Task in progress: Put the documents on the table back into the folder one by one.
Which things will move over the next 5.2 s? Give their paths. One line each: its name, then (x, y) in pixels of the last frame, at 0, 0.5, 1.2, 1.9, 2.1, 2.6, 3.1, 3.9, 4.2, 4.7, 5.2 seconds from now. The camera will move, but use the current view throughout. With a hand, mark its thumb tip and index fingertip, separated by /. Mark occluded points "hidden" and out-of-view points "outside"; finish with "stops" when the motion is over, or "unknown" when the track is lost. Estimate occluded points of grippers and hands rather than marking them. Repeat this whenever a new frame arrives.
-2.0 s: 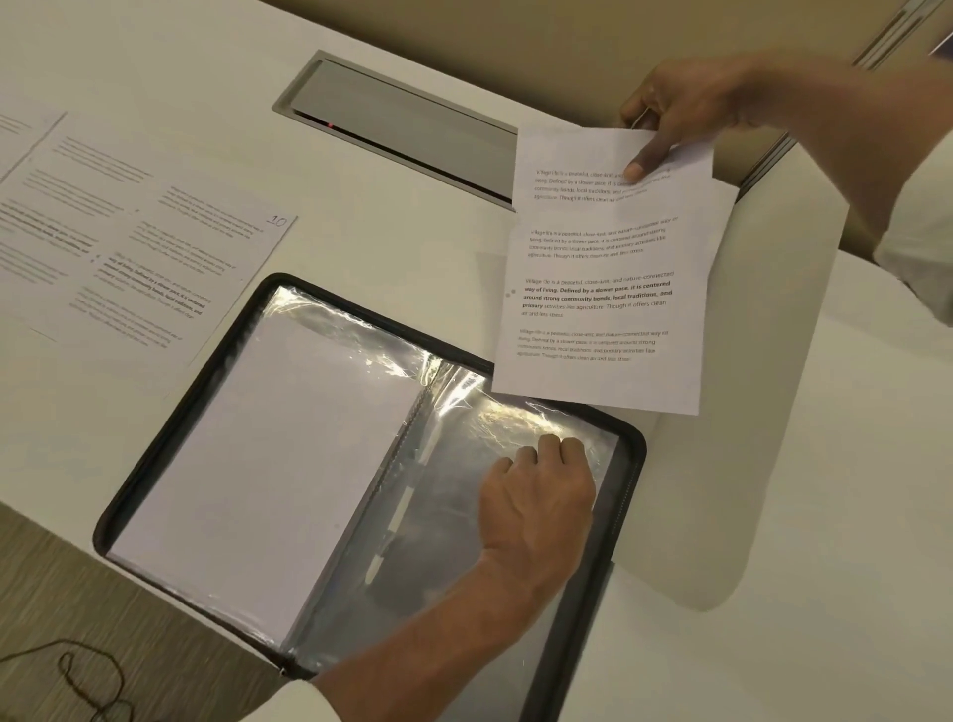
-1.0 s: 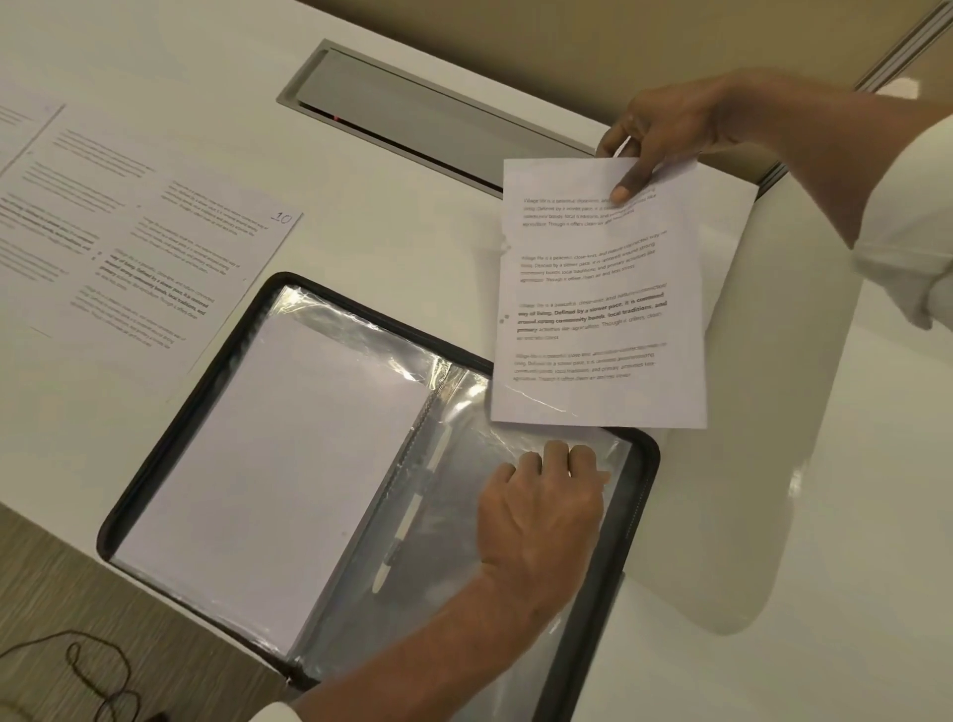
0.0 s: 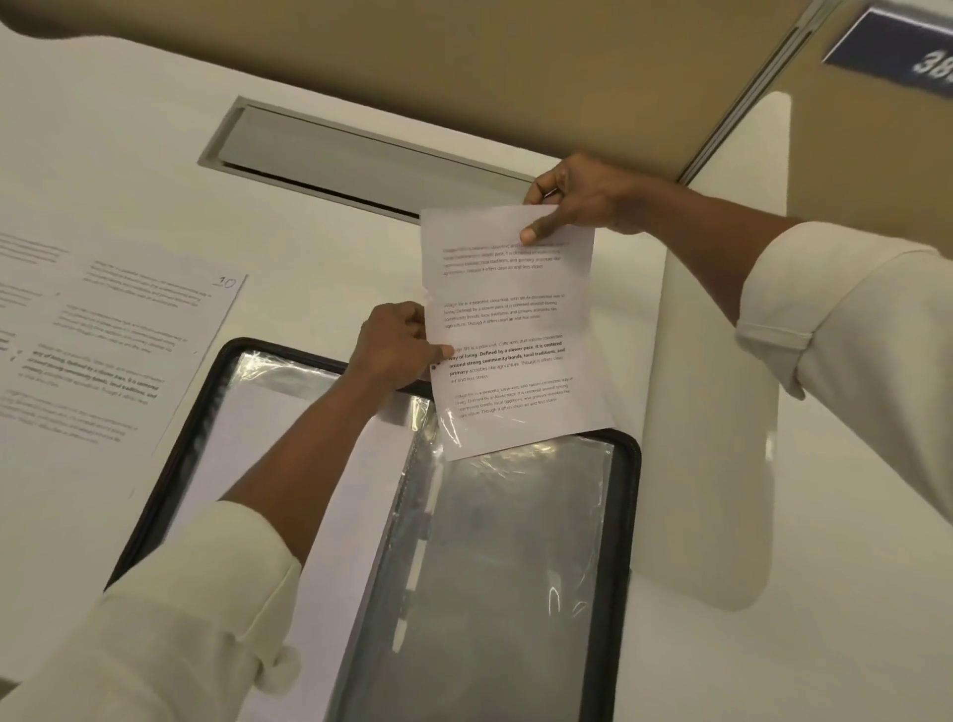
printed sheet numbered 7: (514, 327) (502, 317) (522, 338) (523, 329) (526, 351) (529, 398) (524, 450) (521, 487) (516, 505) (508, 512) (502, 538)
left hand: (452, 360)/(437, 333) (444, 357)/(446, 327) (455, 345)/(455, 327) (454, 333)/(459, 316) (461, 349)/(467, 329) (475, 346)/(458, 327) (482, 338)/(461, 327) (467, 392)/(470, 363) (463, 403)/(465, 374) (471, 383)/(462, 369) (475, 417)/(466, 387)
right hand: (524, 246)/(533, 230) (581, 332)/(583, 312) (596, 398)/(605, 392) (581, 438)/(593, 417) (576, 387)/(605, 390) (584, 401)/(603, 390) (596, 381)/(616, 366) (614, 384)/(634, 351) (610, 389)/(632, 348) (620, 405)/(593, 392) (519, 432)/(533, 402)

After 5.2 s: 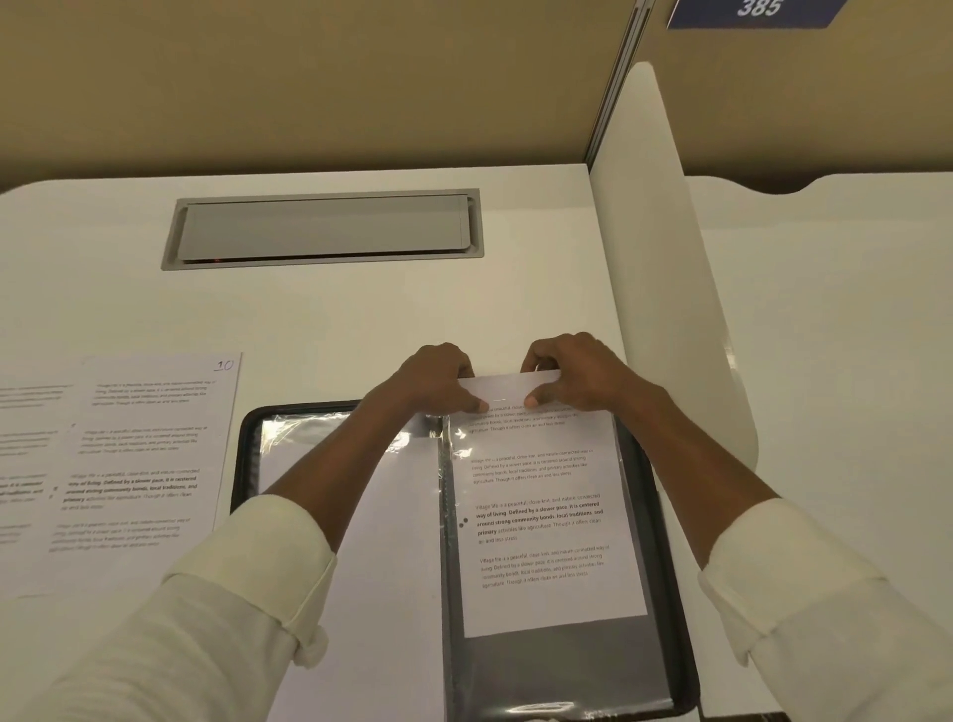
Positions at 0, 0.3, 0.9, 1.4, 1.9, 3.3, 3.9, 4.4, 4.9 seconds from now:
printed sheet numbered 7: (542, 502) (544, 513) (542, 547) (540, 573) (541, 592) (546, 608) outside (296, 710) (72, 718)
clear plastic folder sleeve: (554, 558) (554, 558) (554, 558) (554, 558) (554, 558) (548, 577) (474, 712) (307, 673) (61, 710)
left hand: (484, 408)/(467, 386) (481, 419)/(473, 387) (487, 430)/(477, 396) (457, 447)/(449, 409) (443, 508)/(405, 446) (446, 518)/(407, 470) (431, 668)/(460, 639) (260, 699)/outside (159, 668)/(140, 682)
right hand: (526, 408)/(528, 379) (522, 421)/(518, 384) (506, 434)/(501, 406) (492, 436)/(492, 420) (489, 439)/(504, 436) (570, 501)/(613, 468) outside/(461, 642) outside (233, 693)/(239, 671)

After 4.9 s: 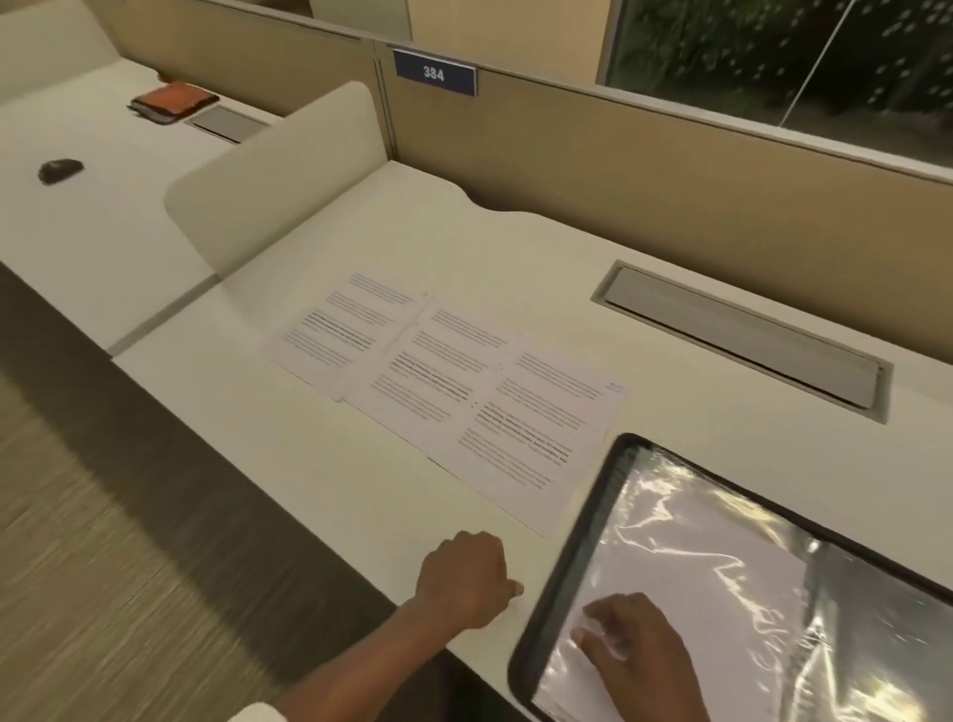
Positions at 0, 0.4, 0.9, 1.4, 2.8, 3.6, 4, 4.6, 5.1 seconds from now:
printed sheet numbered 8: (347, 330) (347, 330) (347, 330) (352, 336) (379, 350) (556, 613) (646, 658) (810, 693) (886, 609)
left hand: (522, 578)/(495, 576) (441, 480)/(418, 482) (355, 389)/(334, 397) (308, 317)/(288, 308) (326, 328)/(331, 315) (529, 566)/(538, 543) (632, 620)/(644, 591) (822, 637)/(835, 622) (819, 591)/(793, 578)
right hand: (567, 643)/(583, 629) (485, 557)/(497, 544) (401, 435)/(413, 427) (357, 330)/(389, 332) (391, 359)/(410, 360) (603, 694)/(614, 692) outside outside outside

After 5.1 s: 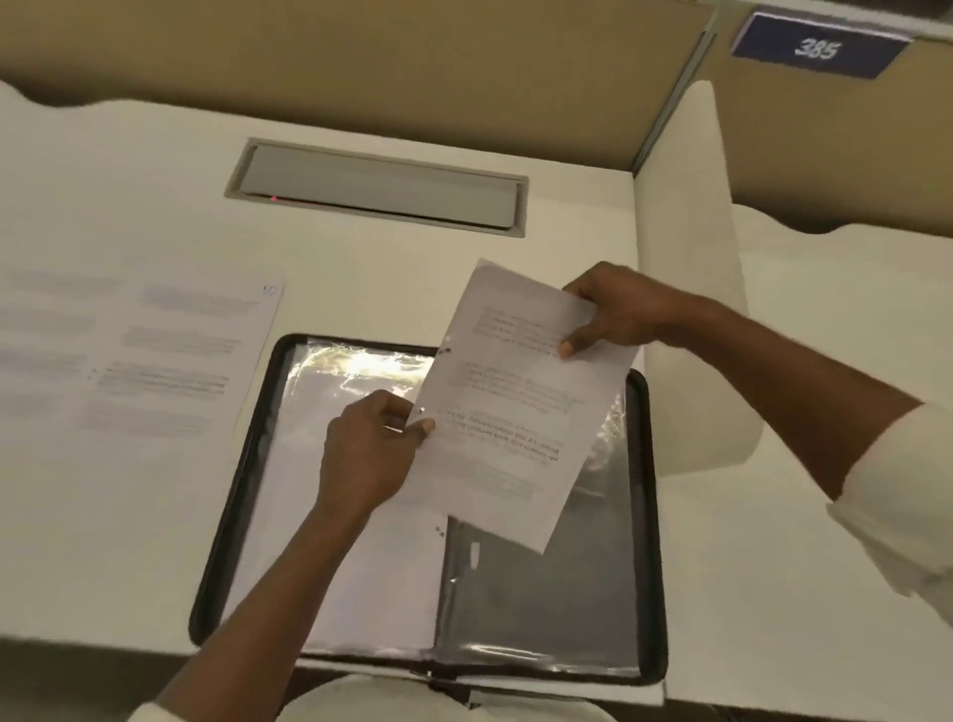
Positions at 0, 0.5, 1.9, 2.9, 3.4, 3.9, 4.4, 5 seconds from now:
printed sheet numbered 8: (514, 402) (583, 285) hidden (531, 283) (532, 305) (533, 305) (537, 302) (536, 290)
clear plastic folder sleeve: (543, 551) (543, 551) (545, 512) stops
left hand: (431, 419)/(414, 417) (621, 440)/(567, 427) (578, 416)/(578, 440) (619, 401)/(582, 434) (654, 465)/(567, 412) (475, 327)/(457, 336) (488, 306)/(457, 302) (490, 294)/(469, 295)
right hand: (559, 358)/(560, 336) (630, 249)/(627, 229) unknown

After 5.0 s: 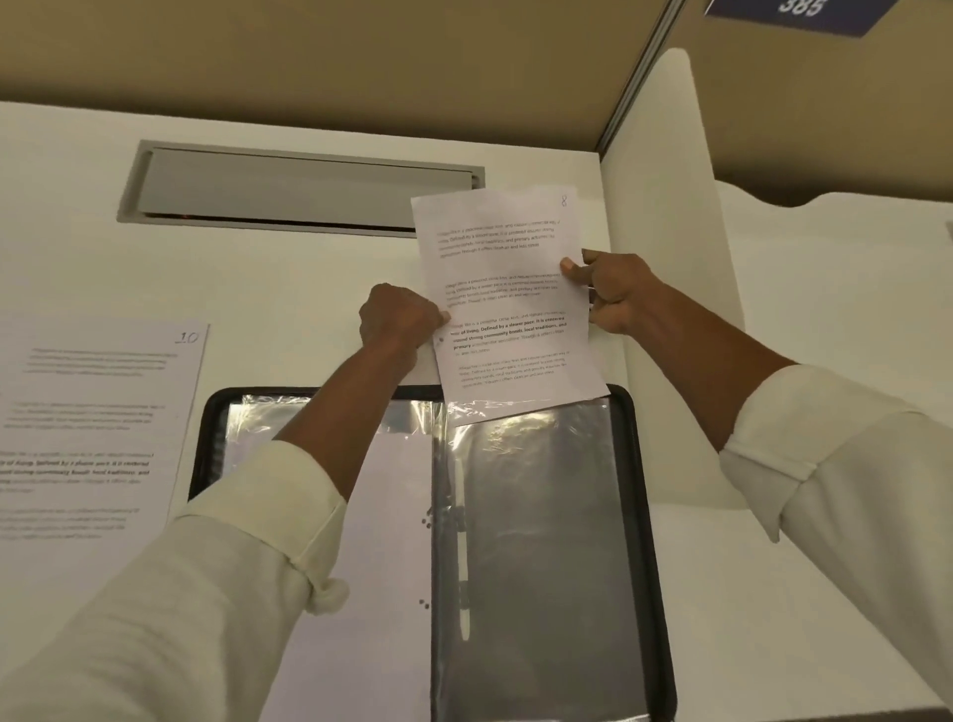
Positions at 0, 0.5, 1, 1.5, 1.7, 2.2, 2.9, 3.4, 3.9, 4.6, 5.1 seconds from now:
printed sheet numbered 8: (506, 305) (503, 303) (532, 348) (526, 392) (528, 416) (526, 433) (533, 486) (536, 500) (534, 523) (533, 539) (533, 551)
left hand: (453, 314)/(429, 317) (438, 322)/(425, 319) (463, 353)/(452, 342) (463, 347)/(444, 329) (459, 381)/(443, 362) (464, 342)/(438, 331) (459, 373)/(451, 363) (473, 387)/(469, 369) (485, 403)/(470, 388) (483, 429)/(471, 385) (478, 505)/(446, 429)
right hand: (558, 270)/(565, 263) (556, 274)/(557, 295) (578, 317)/(596, 309) (571, 356)/(591, 336) (578, 336)/(601, 316) (569, 346)/(588, 324) (563, 347)/(566, 326) (539, 387)/(537, 362) (550, 401)/(544, 390) (516, 424)/(511, 399) (489, 443)/(496, 416)

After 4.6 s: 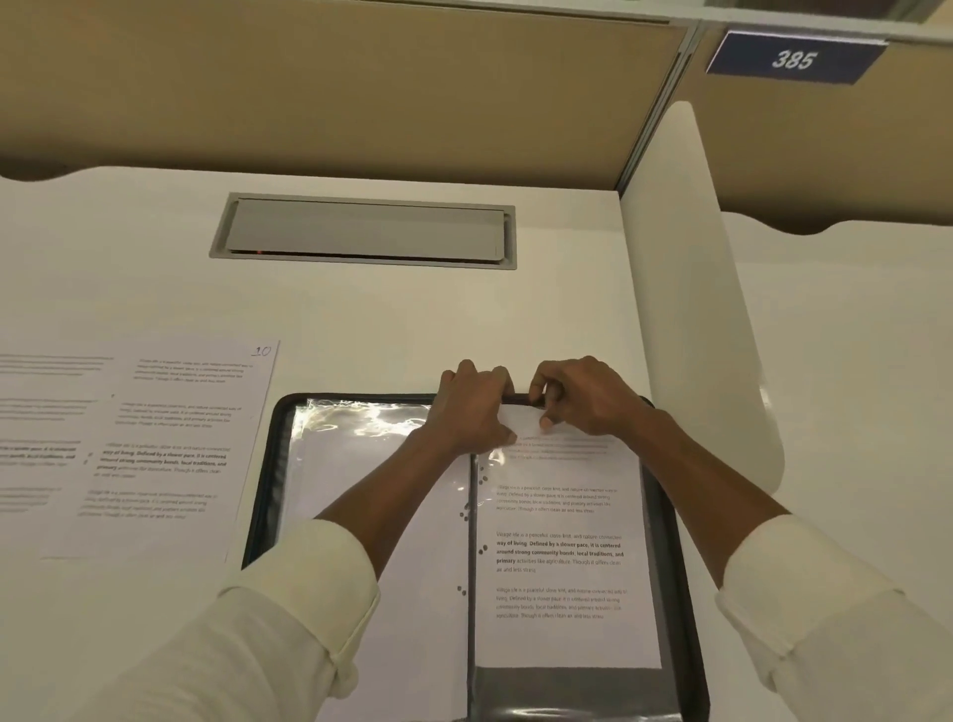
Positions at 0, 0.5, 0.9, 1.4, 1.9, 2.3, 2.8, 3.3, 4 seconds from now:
printed sheet numbered 8: (563, 536) (563, 548) (558, 553) (562, 564) (566, 574) (564, 575) (571, 583) (504, 614) (360, 586)
clear plastic folder sleeve: (569, 566) (569, 566) (569, 566) (569, 566) (569, 566) (569, 566) (568, 566) (506, 584) (371, 560)
left hand: (516, 434)/(504, 394) (511, 500)/(482, 431) (524, 584)/(464, 495) (543, 621)/(472, 536) (558, 628)/(474, 535) (559, 629)/(473, 536) (536, 603)/(479, 531) (524, 618)/(489, 595) (298, 573)/(282, 594)
right hand: (545, 429)/(541, 405) (521, 446)/(527, 421) (515, 448)/(527, 435) (519, 457)/(533, 443) (517, 454)/(523, 433) (558, 463)/(572, 444) (600, 544)/(651, 480) (494, 640)/(499, 589) outside/(355, 627)

